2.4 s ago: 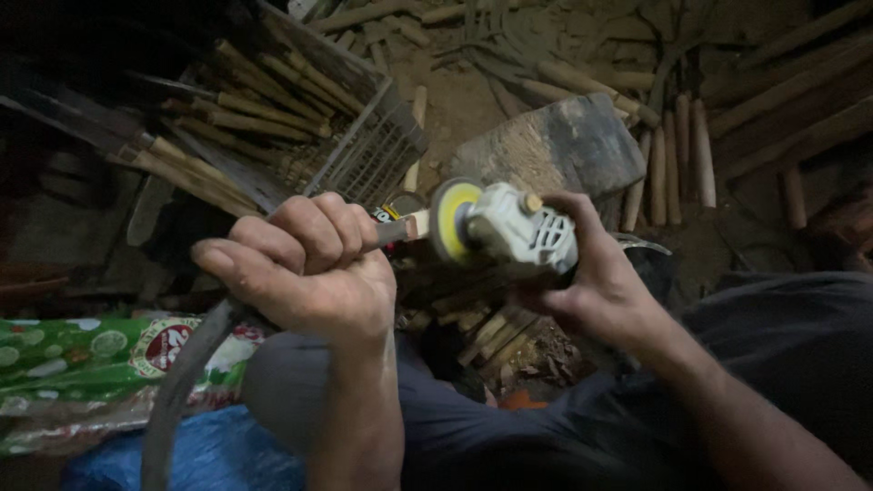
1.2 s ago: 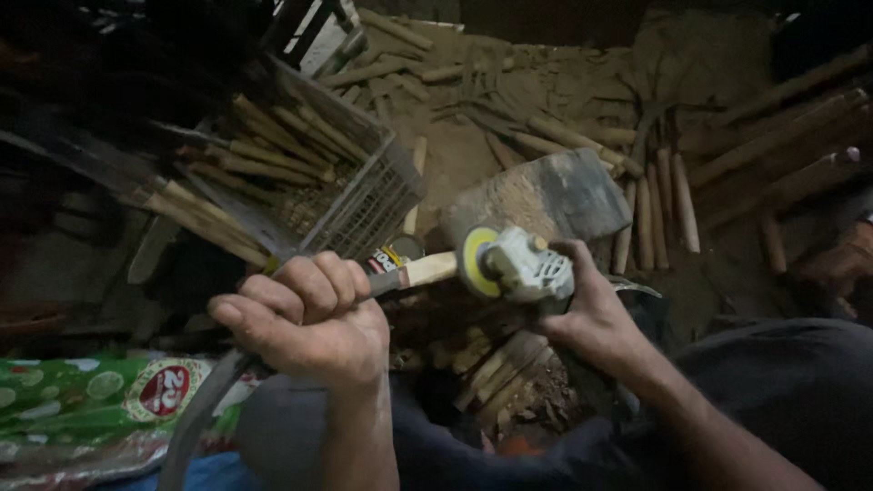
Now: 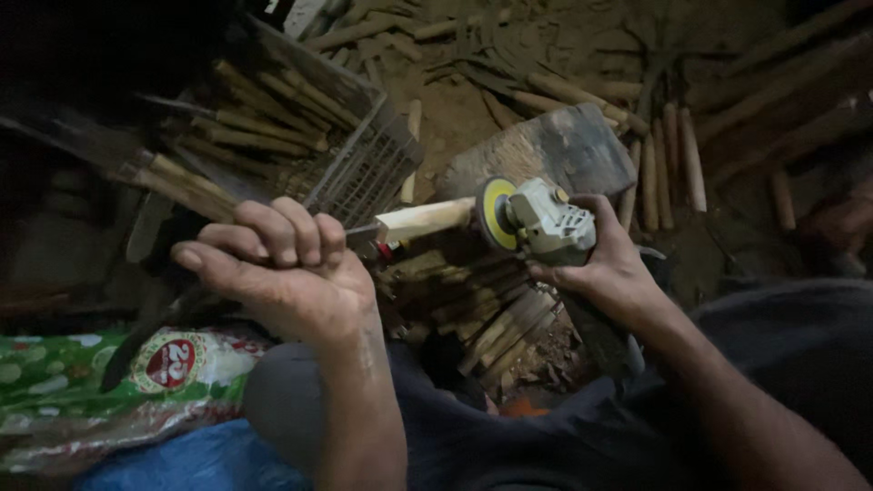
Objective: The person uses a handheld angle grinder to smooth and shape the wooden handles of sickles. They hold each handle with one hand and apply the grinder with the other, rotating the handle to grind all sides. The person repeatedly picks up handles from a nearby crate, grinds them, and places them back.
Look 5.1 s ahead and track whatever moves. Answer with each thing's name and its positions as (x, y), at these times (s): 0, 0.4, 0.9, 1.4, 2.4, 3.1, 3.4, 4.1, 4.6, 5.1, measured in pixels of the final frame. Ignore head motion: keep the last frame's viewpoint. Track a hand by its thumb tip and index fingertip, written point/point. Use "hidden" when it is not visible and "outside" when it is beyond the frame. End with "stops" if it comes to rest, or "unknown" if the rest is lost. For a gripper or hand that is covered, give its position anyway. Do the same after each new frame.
angle grinder with yellow disc: (548, 224) (530, 225) (518, 228) (505, 239) (515, 232) (501, 244) (519, 228) (521, 229) (559, 214) (533, 225)
curved sickle with wooden handle: (355, 232) (370, 238) (383, 243) (385, 243) (381, 245) (381, 251) (378, 251) (374, 249) (369, 233) (387, 241)
left hand: (184, 258)/(260, 260) (215, 247)/(287, 268) (237, 234)/(308, 266) (242, 236)/(310, 271) (239, 236)/(298, 271) (235, 256)/(300, 283) (231, 252)/(299, 283) (232, 252)/(295, 282) (196, 239)/(277, 245) (237, 227)/(300, 253)
right hand: (532, 271)/(560, 200) (514, 277)/(545, 197) (511, 290)/(531, 199) (510, 309)/(524, 211) (506, 295)/(523, 205) (503, 314)/(521, 222) (510, 289)/(533, 203) (503, 283)/(530, 198) (540, 266)/(577, 192) (520, 284)/(547, 198)

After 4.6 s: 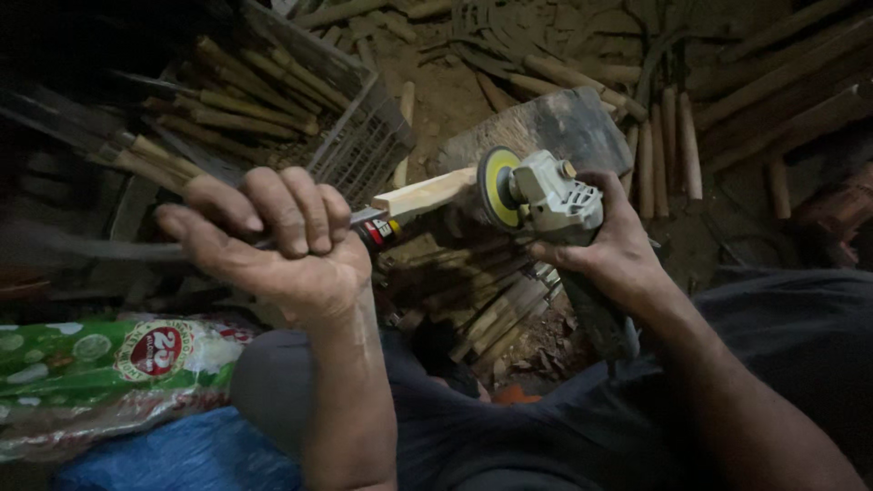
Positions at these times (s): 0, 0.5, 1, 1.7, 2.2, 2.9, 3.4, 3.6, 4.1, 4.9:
angle grinder with yellow disc: (554, 200) (527, 211) (515, 220) (520, 216) (511, 222) (534, 209) (525, 216) (508, 229) (509, 226) (541, 212)
curved sickle with wooden handle: (356, 218) (374, 227) (385, 224) (386, 225) (384, 230) (378, 233) (383, 238) (391, 236) (383, 236) (361, 230)
left hand: (171, 223)/(259, 231) (215, 211)/(283, 238) (228, 203)/(296, 239) (234, 204)/(300, 240) (236, 214)/(295, 249) (222, 216)/(288, 254) (231, 226)/(296, 256) (236, 225)/(302, 259) (229, 223)/(294, 258) (139, 276)/(289, 234)
right hand: (533, 254)/(573, 178) (513, 272)/(542, 184) (511, 291)/(532, 192) (506, 284)/(540, 180) (512, 293)/(532, 197) (514, 262)/(549, 177) (511, 275)/(540, 181) (512, 302)/(527, 205) (510, 293)/(527, 200) (531, 272)/(558, 185)

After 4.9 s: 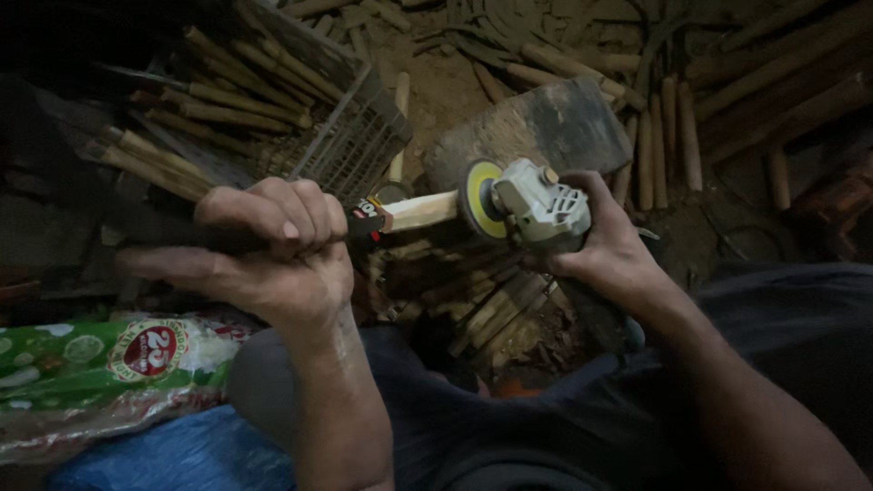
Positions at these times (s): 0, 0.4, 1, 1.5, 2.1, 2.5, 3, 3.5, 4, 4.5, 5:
angle grinder with yellow disc: (539, 206) (516, 210) (529, 205) (515, 215) (516, 219) (515, 220) (519, 218) (509, 223) (503, 236) (520, 217) (531, 209)
curved sickle with wooden handle: (356, 228) (374, 229) (358, 234) (361, 242) (365, 241) (366, 242) (363, 244) stops
left hand: (126, 279)/(281, 233) (184, 279)/(287, 248) (184, 263)/(283, 241) (199, 281)/(296, 261) (201, 277)/(299, 257) (198, 287)/(303, 268) (201, 287)/(300, 262) (197, 301)/(296, 269) (182, 295)/(279, 266) (182, 299)/(288, 269) (183, 304)/(285, 276)
right hand: (529, 267)/(556, 178) (529, 258)/(537, 171) (514, 258)/(541, 177) (507, 284)/(527, 186) (517, 290)/(533, 193) (507, 267)/(536, 188) (515, 286)/(535, 184) (507, 293)/(523, 196) (513, 276)/(517, 207) (509, 259)/(536, 190) (516, 266)/(543, 182)

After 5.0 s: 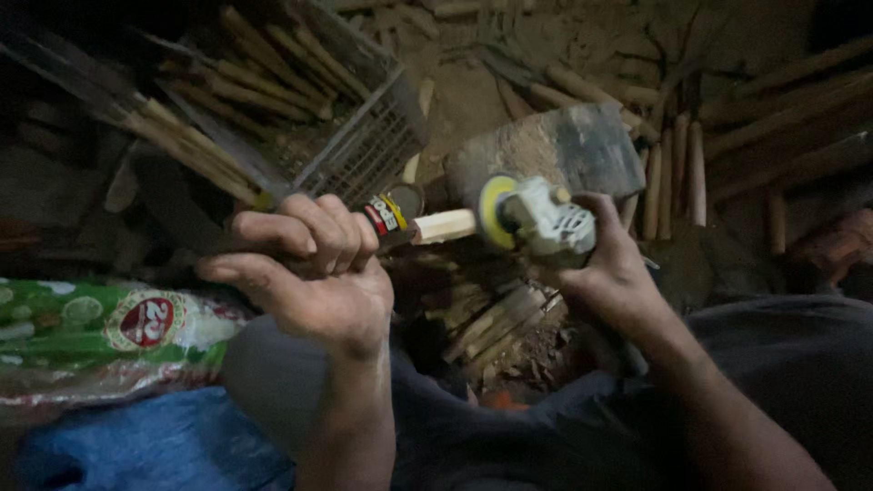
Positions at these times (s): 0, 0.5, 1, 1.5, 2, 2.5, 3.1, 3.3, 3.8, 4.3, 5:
angle grinder with yellow disc: (546, 222) (566, 211) (540, 219) (507, 238) (525, 228) (531, 227) (527, 229) (527, 230) (557, 215) (524, 236) (528, 239)
curved sickle with wooden handle: (386, 239) (366, 228) (363, 226) (376, 234) (382, 233) (383, 237) (376, 237) (373, 240) (357, 224) (374, 238) (388, 245)
left hand: (208, 270)/(308, 256) (213, 236)/(275, 243) (196, 248)/(274, 251) (220, 261)/(293, 261) (228, 258)/(301, 262) (230, 260)/(304, 264) (219, 258)/(288, 264) (206, 258)/(282, 269) (178, 241)/(267, 260) (208, 262)/(288, 280) (225, 275)/(299, 289)
right hand: (526, 277)/(560, 198) (545, 268)/(589, 189) (525, 278)/(561, 195) (502, 294)/(518, 213) (508, 293)/(537, 198) (526, 289)/(546, 201) (514, 290)/(546, 205) (518, 293)/(549, 201) (539, 275)/(569, 197) (525, 266)/(539, 208) (525, 304)/(548, 208)

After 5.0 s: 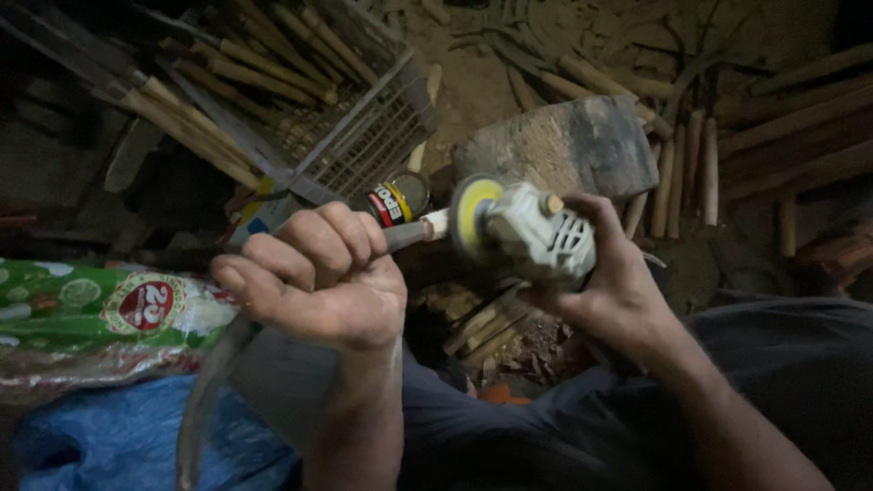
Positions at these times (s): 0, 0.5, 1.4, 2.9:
angle grinder with yellow disc: (536, 235) (524, 249) (553, 220) (532, 224)
curved sickle with wooden handle: (394, 237) (393, 240) (364, 219) (359, 235)
left hand: (226, 264)/(302, 280) (221, 270)/(304, 285) (148, 235)/(261, 252) (160, 231)/(244, 246)
right hand: (530, 301)/(558, 203) (522, 318)/(550, 218) (533, 279)/(570, 193) (518, 292)/(552, 201)

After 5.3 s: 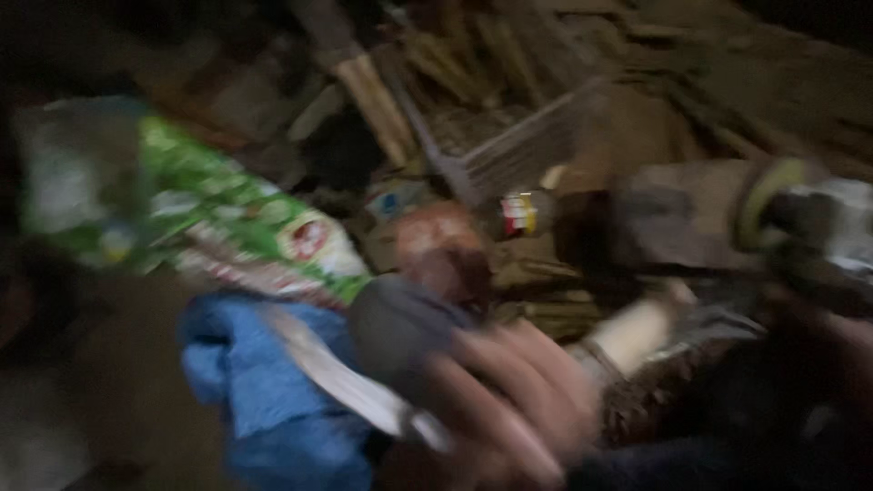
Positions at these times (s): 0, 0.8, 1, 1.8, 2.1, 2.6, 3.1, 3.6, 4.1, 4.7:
angle grinder with yellow disc: (825, 229) (726, 253) (685, 263) (652, 270) (652, 271) (693, 264) (654, 270) (682, 269) (668, 283) (710, 266)
curved sickle with wooden handle: (525, 406) (530, 227) (523, 229) (536, 236) (534, 236) (511, 229) (517, 235) (531, 242) (561, 249) (575, 236)
left hand: (499, 357)/(501, 377) (414, 165)/(454, 142) (397, 170)/(444, 159) (413, 175)/(460, 176) (409, 172)/(453, 172) (355, 200)/(439, 168) (349, 218)/(448, 178) (345, 222)/(465, 178) (373, 240)/(501, 194) (431, 220)/(531, 159)
right hand: (773, 313)/(823, 279) (679, 310)/(756, 236) (653, 320)/(713, 242) (632, 327)/(687, 244) (638, 331)/(685, 253) (661, 315)/(728, 248) (629, 332)/(681, 251) (648, 327)/(704, 250) (640, 351)/(698, 253) (668, 318)/(740, 246)

